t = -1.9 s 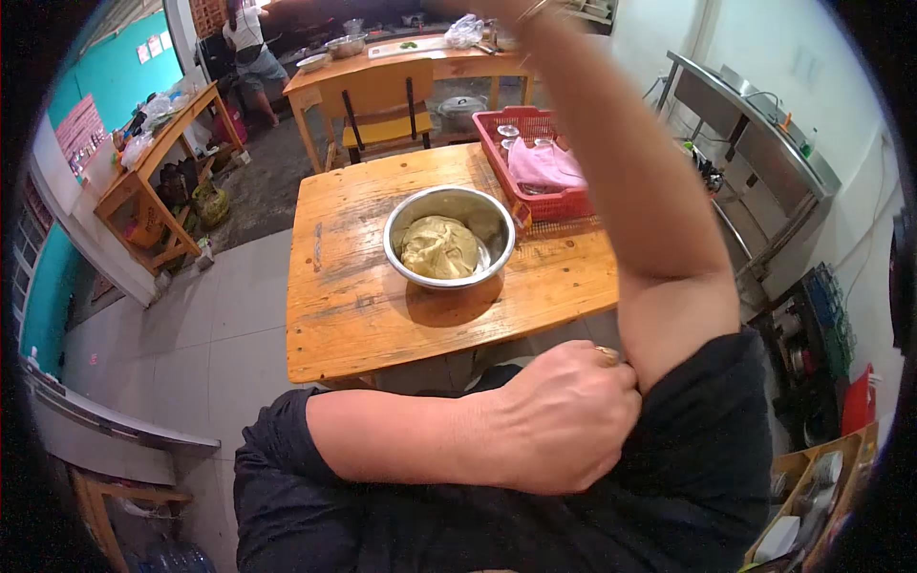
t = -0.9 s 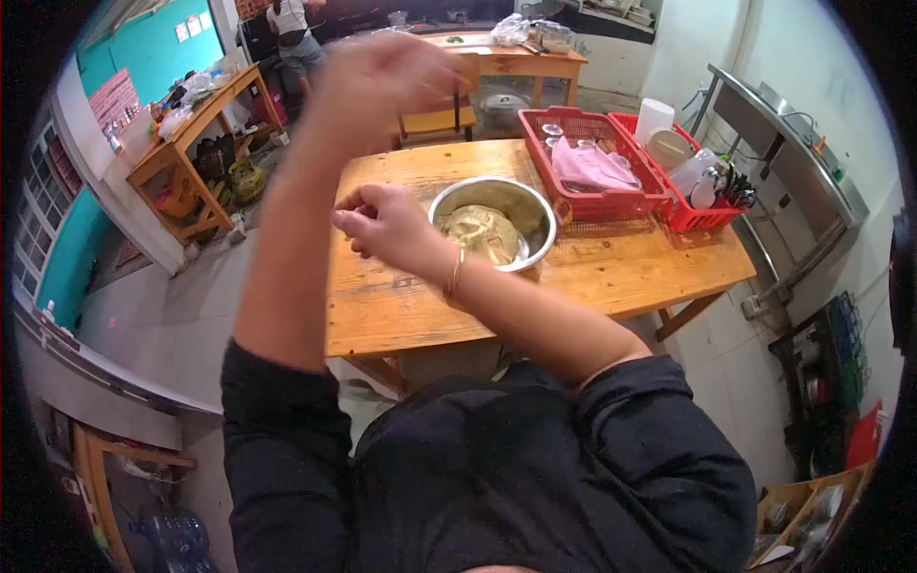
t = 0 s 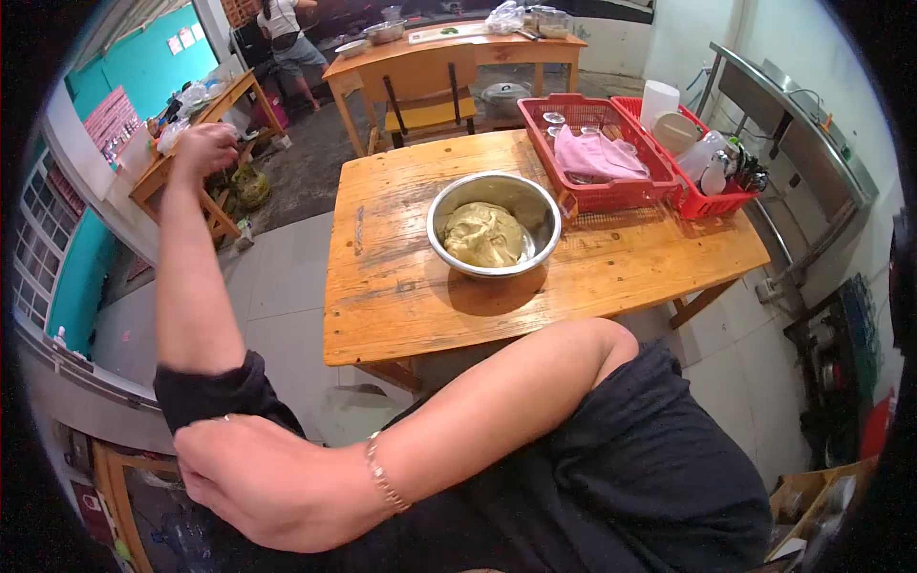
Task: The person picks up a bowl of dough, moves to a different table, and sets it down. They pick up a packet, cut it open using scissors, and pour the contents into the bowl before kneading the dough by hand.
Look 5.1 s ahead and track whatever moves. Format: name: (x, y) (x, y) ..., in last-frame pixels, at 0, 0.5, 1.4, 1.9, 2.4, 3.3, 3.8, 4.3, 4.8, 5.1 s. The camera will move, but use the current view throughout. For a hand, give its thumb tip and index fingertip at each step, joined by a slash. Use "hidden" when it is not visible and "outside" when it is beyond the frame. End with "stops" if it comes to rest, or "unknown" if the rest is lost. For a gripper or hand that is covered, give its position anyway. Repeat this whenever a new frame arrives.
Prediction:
stainless steel mixing bowl: (494, 225) (494, 225) (492, 224) (433, 275) (434, 278) (431, 268) stops
lump of yellowish dough: (483, 235) (483, 235) (483, 235) (483, 235) (483, 235) (483, 235) (421, 289) (425, 290) (423, 270) (429, 268)
orange Fermipan yeast packet: (567, 205) (567, 205) (567, 205) (567, 205) (567, 200) (352, 277) (350, 276) (356, 267) (346, 268) (348, 264)
right hand: (201, 471)/(213, 467) (295, 432)/(275, 410) (543, 232)/(552, 226) (542, 244)/(545, 246) (557, 212)/(576, 215) (428, 261)/(422, 241) (428, 298)/(421, 264) (417, 266)/(419, 258) (417, 249)/(414, 246) (435, 235)/(429, 236)

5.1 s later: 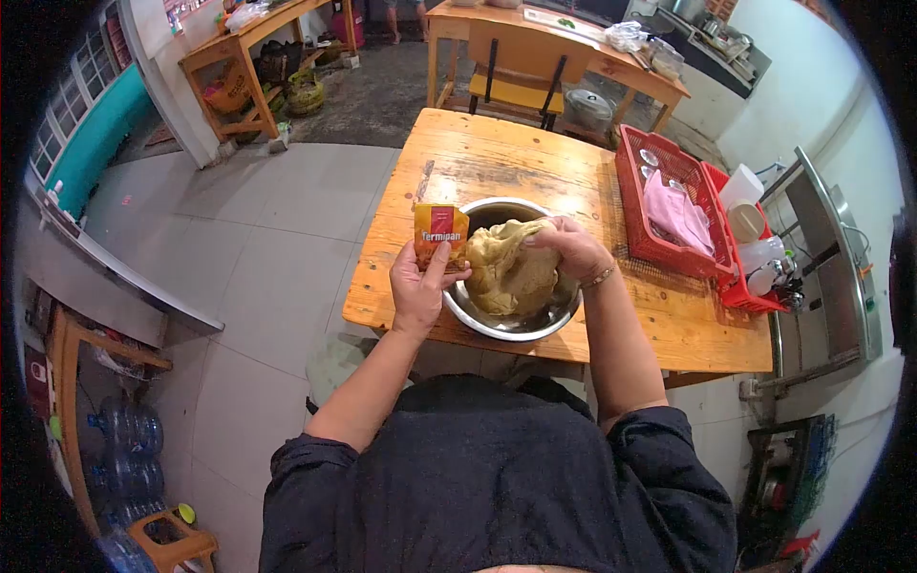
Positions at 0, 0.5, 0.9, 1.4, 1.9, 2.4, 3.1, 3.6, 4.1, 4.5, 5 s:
stainless steel mixing bowl: (510, 269) (510, 269) (510, 269) (510, 269) (510, 269) (510, 269) (510, 269) (510, 269) (511, 312) stops
lump of yellowish dough: (512, 268) (510, 266) (506, 278) (498, 285) (506, 282) (498, 263) (493, 278) (501, 276) (503, 317) (499, 307) (496, 315)
orange Fermipan yeast packet: (440, 236) (434, 235) (438, 238) (443, 236) (446, 241) (445, 235) (439, 212) (452, 216) (437, 218) (455, 230) (459, 251)
left hand: (444, 245)/(446, 233) (440, 243)/(442, 233) (443, 244)/(444, 235) (446, 247)/(448, 236) (447, 248)/(448, 237) (446, 250)/(449, 241) (440, 225)/(438, 220) (449, 225)/(447, 220) (438, 229)/(438, 226) (454, 243)/(450, 239) (458, 260)/(454, 256)
right hand: (530, 237)/(519, 233) (519, 253)/(524, 245) (523, 257)/(522, 234) (491, 261)/(487, 241) (505, 264)/(502, 230) (502, 254)/(503, 254) (495, 276)/(490, 243) (473, 259)/(478, 258) (513, 310)/(516, 281) (513, 287)/(509, 278) (514, 322)/(500, 299)

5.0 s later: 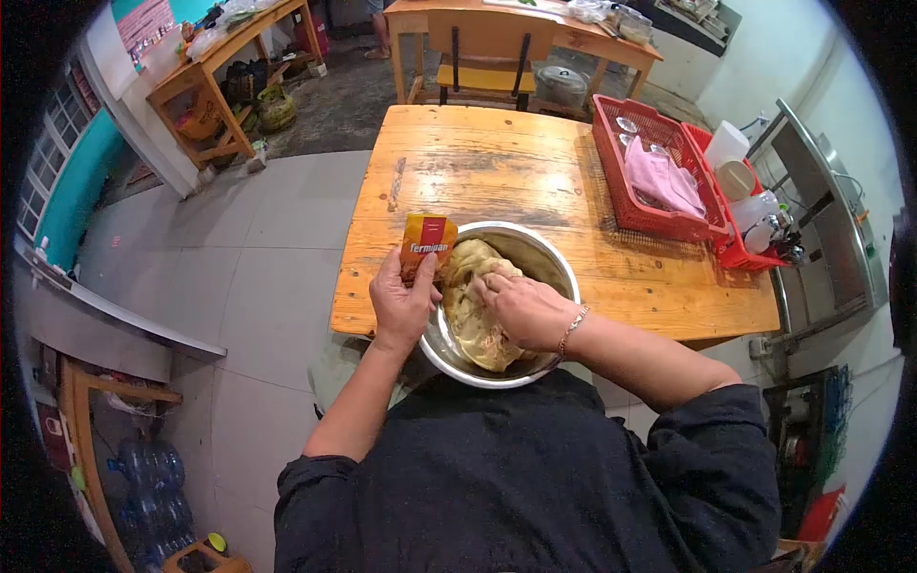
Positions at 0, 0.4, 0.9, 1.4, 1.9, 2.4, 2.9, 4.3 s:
lump of yellowish dough: (480, 308) (480, 307) (484, 307) (501, 310) (492, 291) (496, 292) (498, 313) (493, 316)
orange Fermipan yeast packet: (428, 248) (426, 246) (420, 249) (471, 292) (491, 319) (487, 322) (469, 267) (496, 295)
left hand: (432, 257)/(428, 254) (431, 255)/(427, 252) (423, 259)/(425, 248) (465, 297)/(481, 286) (483, 321)/(484, 314) (480, 324)/(478, 322) (458, 279)/(481, 272) (483, 302)/(498, 297)
right hand: (501, 312)/(484, 290) (486, 294)/(491, 289) (508, 308)/(505, 291) (526, 278)/(516, 263) (515, 279)/(519, 274) (523, 253)/(515, 242) (525, 311)/(512, 289) (523, 304)/(511, 291)

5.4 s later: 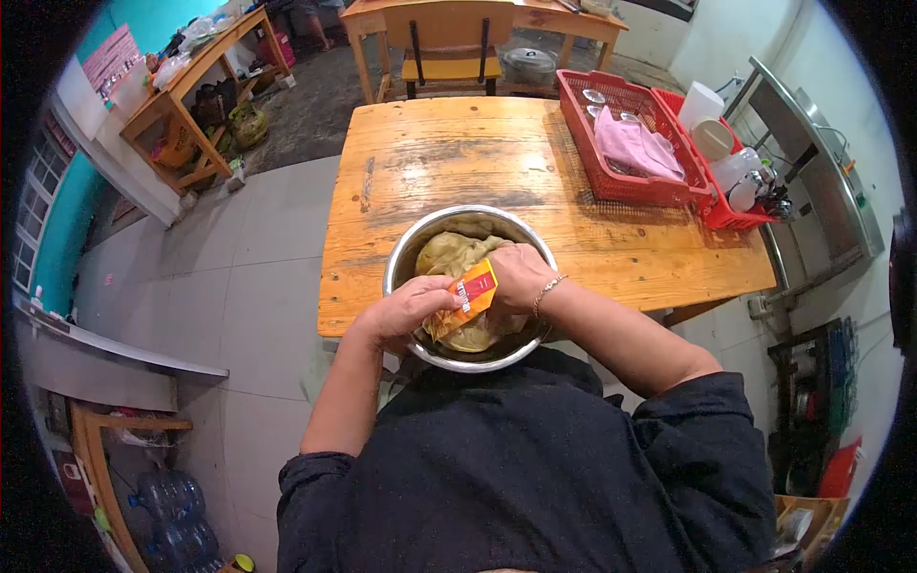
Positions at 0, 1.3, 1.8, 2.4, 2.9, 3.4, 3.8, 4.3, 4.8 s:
lump of yellowish dough: (467, 289) (478, 305) stops
orange Fermipan yeast packet: (464, 298) (430, 251) (446, 253) (451, 270) (448, 272) (448, 259) (468, 243) (476, 271) (429, 265)
left hand: (454, 302)/(469, 304) (433, 264)/(425, 247) (447, 273)/(440, 249) (446, 285)/(435, 275) (444, 288)/(427, 279) (442, 275)/(435, 260) (471, 262)/(459, 253) (471, 284)/(457, 273) (434, 281)/(419, 270)
right hand: (491, 288)/(495, 286) (480, 264)/(481, 271) (491, 242)/(473, 268) (479, 253)/(455, 269) (473, 255)/(460, 282) (478, 248)/(465, 272) (508, 233)/(497, 249) (507, 272)/(492, 279) (493, 262)/(476, 262)

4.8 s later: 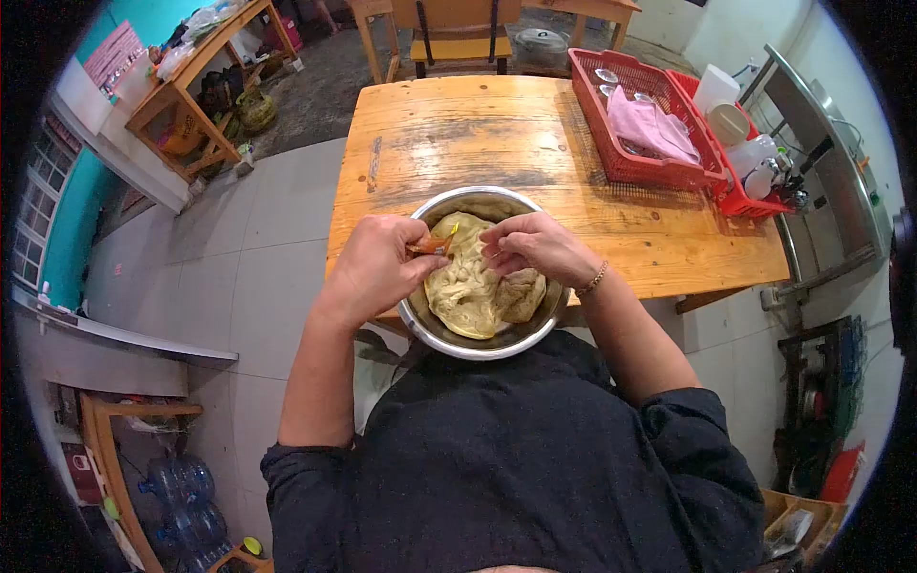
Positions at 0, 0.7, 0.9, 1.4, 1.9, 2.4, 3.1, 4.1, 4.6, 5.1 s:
orange Fermipan yeast packet: (433, 245) (492, 245) (469, 265) (448, 229) (493, 221) (475, 267) (451, 237) (470, 247) (453, 235) (466, 223)
left hand: (437, 261)/(422, 250) (495, 266)/(487, 253) (475, 286)/(468, 270) (458, 242)/(439, 245) (503, 241)/(482, 233) (471, 290)/(461, 266) (450, 252)/(442, 242) (462, 265)/(462, 249) (453, 255)/(449, 240) (464, 241)/(463, 229)
right hand: (501, 242)/(483, 242) (540, 225)/(521, 222) (538, 226)/(519, 224) (517, 232)/(501, 231) (534, 233)/(518, 220) (509, 275)/(517, 262) (484, 231)/(483, 224) (498, 253)/(503, 242) (487, 241)/(491, 237) (495, 227)/(507, 222)

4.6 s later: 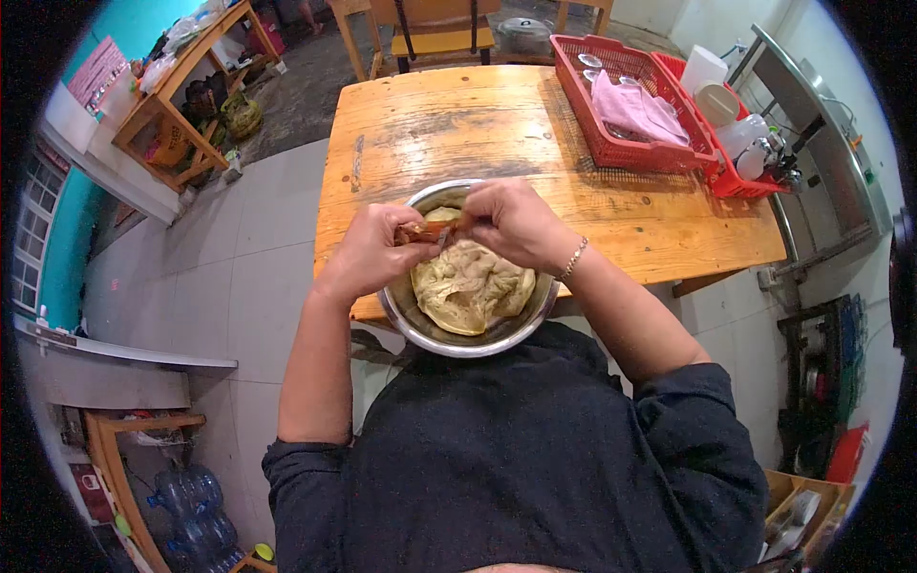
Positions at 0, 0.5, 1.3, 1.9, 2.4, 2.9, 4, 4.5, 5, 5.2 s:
lump of yellowish dough: (470, 278) (470, 278) (470, 278) (470, 278) (470, 278) (470, 278) (470, 278) (455, 272) (448, 272) (445, 276)
orange Fermipan yeast packet: (434, 232) (447, 219) (461, 216) (573, 201) (608, 167) (602, 168) (579, 182) stops
left hand: (436, 253)/(431, 237) (445, 237)/(444, 225) (461, 260)/(444, 206) (438, 250)/(434, 226) (383, 234)/(376, 225) (392, 243)/(377, 228) (389, 241)/(389, 228) stops
right hand: (470, 237)/(473, 231) (476, 222)/(489, 215) (469, 202)/(483, 195) (592, 180)/(598, 182) (615, 160)/(624, 156) (618, 161)/(618, 155) (456, 206)/(478, 198) (464, 293)/(466, 221) (462, 246)/(465, 231) (462, 257)/(463, 238)

